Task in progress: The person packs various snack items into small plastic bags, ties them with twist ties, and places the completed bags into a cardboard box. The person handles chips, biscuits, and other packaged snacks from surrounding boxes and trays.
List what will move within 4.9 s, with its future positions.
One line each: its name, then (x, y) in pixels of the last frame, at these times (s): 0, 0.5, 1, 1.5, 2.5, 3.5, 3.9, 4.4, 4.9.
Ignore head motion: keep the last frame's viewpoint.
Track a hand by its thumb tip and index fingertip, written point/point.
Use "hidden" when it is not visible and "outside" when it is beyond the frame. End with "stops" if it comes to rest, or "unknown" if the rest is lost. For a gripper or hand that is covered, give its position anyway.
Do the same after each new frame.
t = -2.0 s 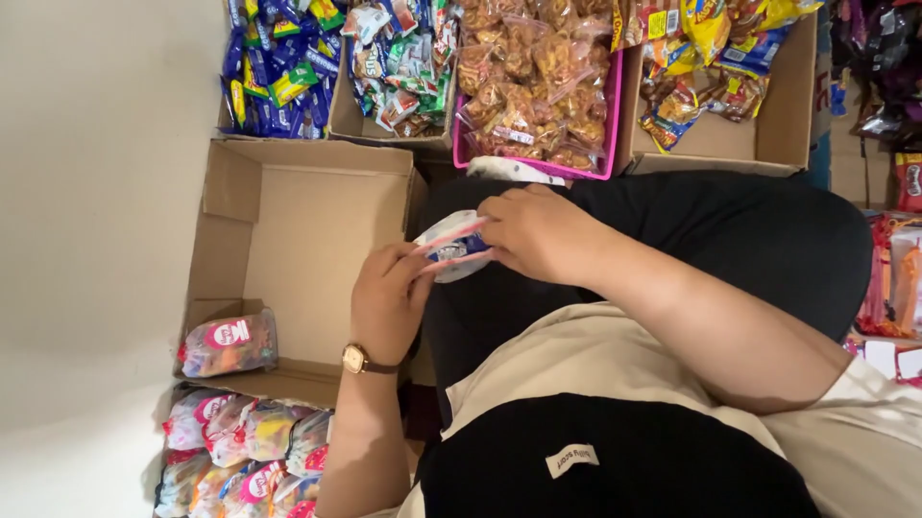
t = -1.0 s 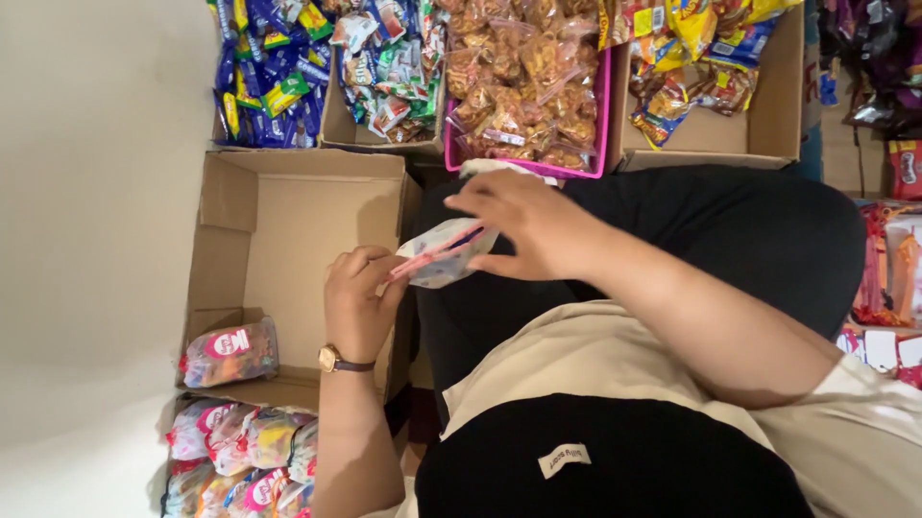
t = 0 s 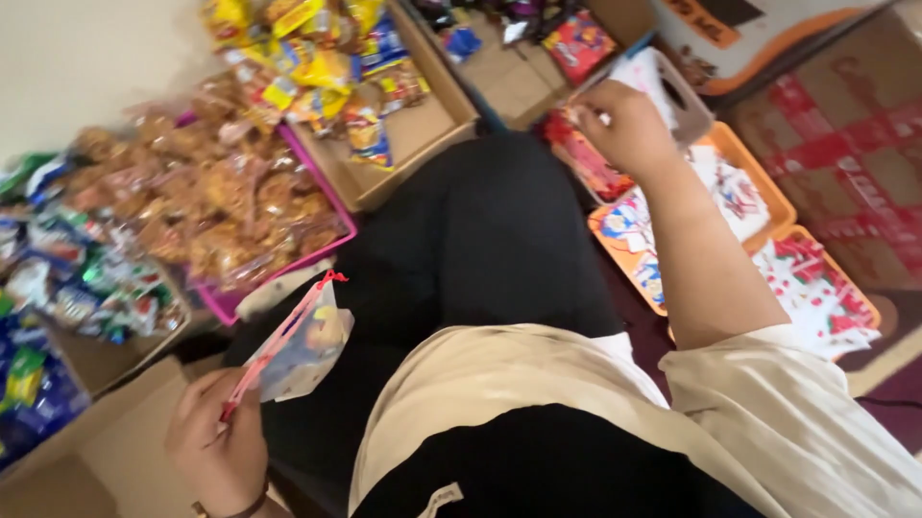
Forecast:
filled drawstring goodie bag: (300, 345) (462, 225) (509, 208) stops
pink and white gift tag: hidden hidden hidden (652, 199) (626, 199) (665, 111) (655, 107) hidden hidden
left hand: (249, 376)/(249, 373) (413, 248)/(409, 244) (473, 235)/(474, 223) (472, 243)/(478, 232) (465, 243)/(470, 239) (475, 241)/(478, 228) (472, 238)/(479, 234) (474, 232)/(478, 231) (470, 235)/(474, 224)
right hand: (582, 110)/(572, 105) (661, 204)/(661, 202) (644, 220)/(641, 227) (672, 200)/(670, 198) (624, 219)/(627, 220) (689, 97)/(701, 95) (661, 103)/(674, 104) (596, 188)/(569, 134) (577, 178)/(576, 149)

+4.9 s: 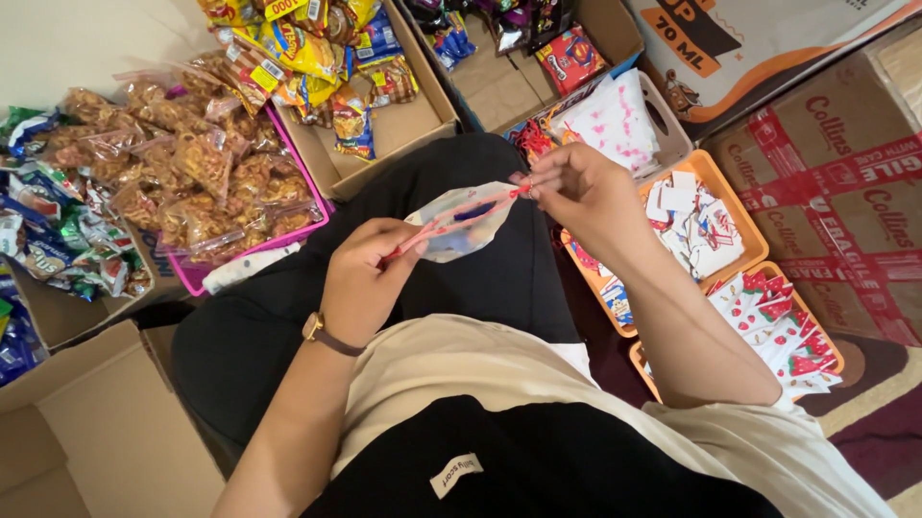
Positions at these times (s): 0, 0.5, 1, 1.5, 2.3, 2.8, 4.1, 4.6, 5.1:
filled drawstring goodie bag: (462, 222) (468, 220) (466, 218) (454, 251) (448, 263) (454, 260) (446, 229) (444, 282) (449, 269)
pink and white gift tag: hidden hidden hidden hidden hidden hidden (480, 254) (485, 294) (485, 273)
left hand: (423, 241)/(427, 230) (363, 259)/(372, 257) (312, 254)/(316, 262) (409, 223)/(440, 230) (425, 194)/(444, 178) (416, 215)/(431, 152) (368, 167)/(389, 165) (430, 204)/(465, 206) (446, 273)/(456, 246)
right hand: (535, 197)/(536, 169) (563, 169)/(565, 150) (615, 136)/(627, 128) (503, 183)/(526, 159) (446, 234)/(429, 234) (445, 236)/(443, 250) (484, 297)/(486, 294) (448, 271)/(454, 271) (436, 224)/(454, 230)

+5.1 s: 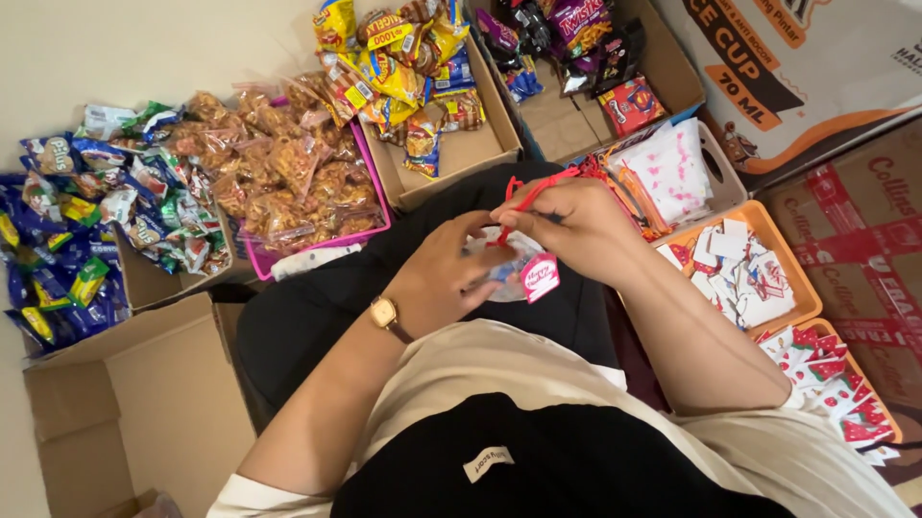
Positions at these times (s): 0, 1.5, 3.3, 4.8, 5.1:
filled drawstring goodie bag: (507, 269) (326, 297) outside hidden hidden
pink and white gift tag: (540, 276) (330, 313) outside hidden hidden
left hand: (501, 275)/(515, 250) (291, 303)/(274, 278) (219, 497)/(185, 491) (288, 313)/(269, 340) (289, 310)/(271, 331)
right hand: (503, 225)/(517, 233) (490, 259)/(475, 236) unknown

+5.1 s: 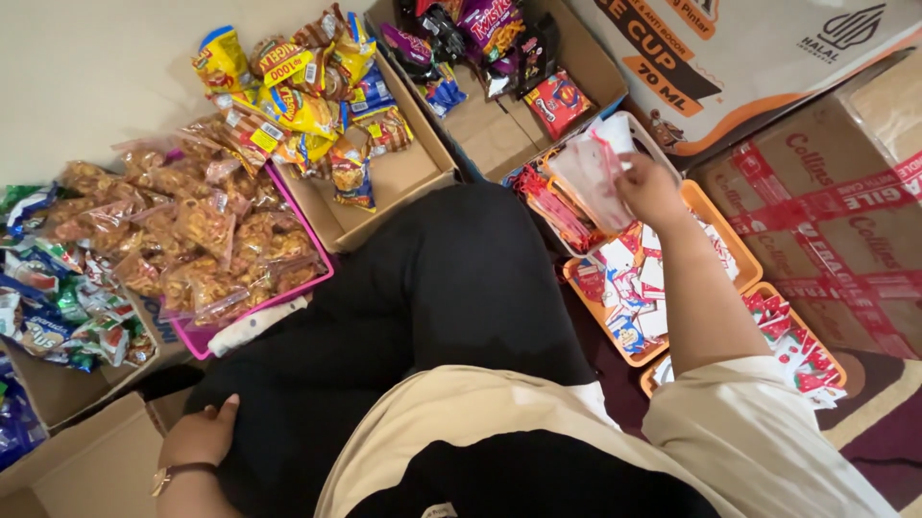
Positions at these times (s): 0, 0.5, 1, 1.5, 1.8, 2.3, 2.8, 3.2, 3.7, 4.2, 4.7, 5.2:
pink-patterned drawstring bag: (594, 173) (494, 158) (402, 231) (398, 231) (405, 238) (375, 239) (367, 219) (372, 214) (371, 218) (406, 306) (412, 310) (403, 305)
red snack packet: (558, 102) (558, 102) (558, 102) (558, 102) (558, 102) (558, 102) (547, 103) (525, 128) (488, 66) (385, 266) (407, 290) (396, 299)
left hand: (234, 392)/(219, 416) (367, 306)/(372, 276) (400, 265)/(395, 265) (417, 292)/(413, 265) (417, 301)/(423, 257) (347, 282)/(342, 227) (336, 255)/(342, 209) (343, 251)/(344, 201) (357, 252)/(339, 197) (387, 313)/(358, 236) (417, 323)/(396, 260) (408, 331)/(376, 261)
right hand: (624, 176)/(615, 166) (522, 199)/(512, 190) (460, 254)/(429, 236) (403, 296)/(388, 287) (399, 309)/(395, 310) (501, 99)/(492, 90) (546, 98)/(567, 94) (519, 126)/(545, 102) (497, 83)/(502, 26) (423, 270)/(399, 224) (449, 298)/(413, 282) (436, 298)/(403, 307)

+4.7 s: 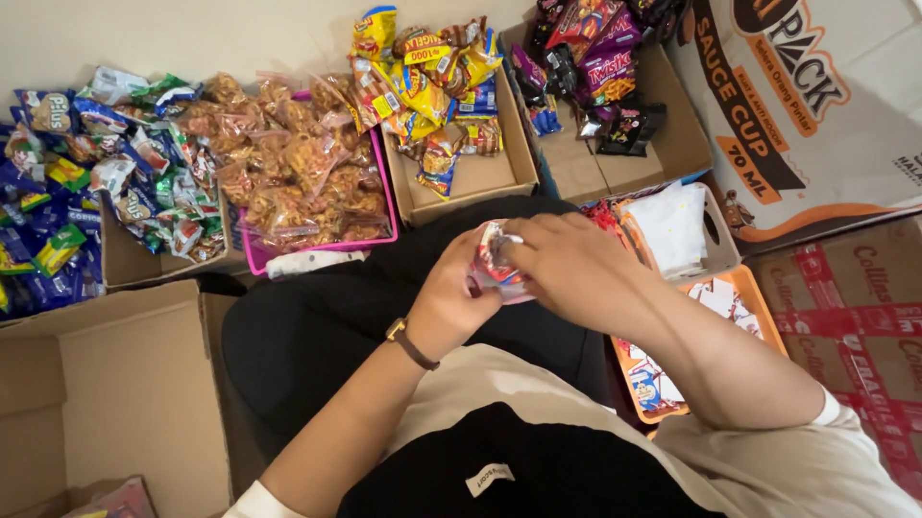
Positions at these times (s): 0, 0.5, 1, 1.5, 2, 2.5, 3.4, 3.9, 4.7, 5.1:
pink-patterned drawstring bag: (497, 276) (489, 270) (472, 249) (447, 233) (470, 236) (485, 235) (453, 228) (424, 238) (385, 215) (381, 218)
red snack packet: (496, 259) (484, 263) (471, 243) (495, 244) (479, 230) hidden hidden (422, 231) (377, 207) (376, 208)
blue and yellow snack packet: (439, 161) (439, 161) (439, 161) (439, 161) (439, 161) (439, 161) (439, 161) (439, 161) (443, 198) (446, 173)
left hand: (498, 288)/(500, 227) (483, 295)/(479, 225) (456, 270)/(451, 214) (469, 276)/(472, 214) (473, 273)/(469, 209) (468, 293)/(489, 230) (448, 286)/(460, 220) (391, 268)/(387, 201) (361, 243)/(352, 190) (363, 247)/(351, 187)
right hand: (533, 277)/(506, 252) (520, 274)/(490, 271) (518, 251)/(509, 217) (544, 236)/(516, 223) (528, 228)/(524, 219) (464, 265)/(452, 268) (445, 280)/(428, 281) (467, 138)/(457, 128) (450, 200)/(456, 186) (453, 178)/(457, 164)

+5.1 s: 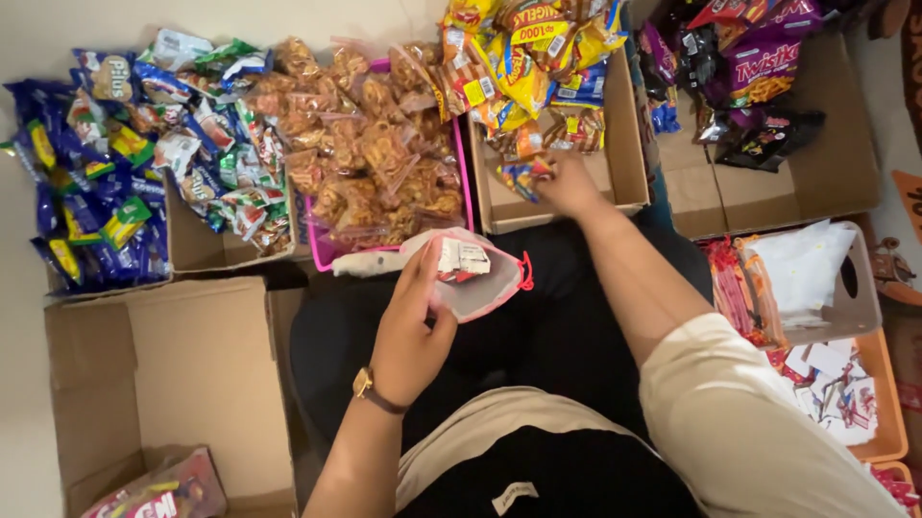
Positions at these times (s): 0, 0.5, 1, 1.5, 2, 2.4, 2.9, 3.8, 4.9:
pink-patterned drawstring bag: (468, 275) (477, 291) (471, 283) (495, 279) (525, 303) (520, 308) (500, 318) (417, 326) (261, 316)
red snack packet: (462, 260) (488, 282) hidden hidden hidden hidden hidden hidden hidden
blue and yellow snack packet: (524, 177) (574, 281) (543, 343) (506, 297) hidden hidden hidden (425, 337) (265, 319)
left hand: (444, 305)/(438, 237) (468, 333)/(479, 260) (517, 349)/(539, 296) (528, 374)/(578, 324) (509, 362)/(514, 292) (490, 357)/(495, 291) (479, 373)/(483, 309) (393, 354)/(404, 327) (255, 362)/(239, 311)
right hand: (532, 184)/(538, 167) (602, 295)/(554, 238) (540, 362)/(521, 312) (519, 341)/(501, 297) (519, 334)/(507, 312) (509, 355)/(490, 333) (484, 362)/(485, 339) (460, 328)/(436, 316) (313, 310)/(275, 292)

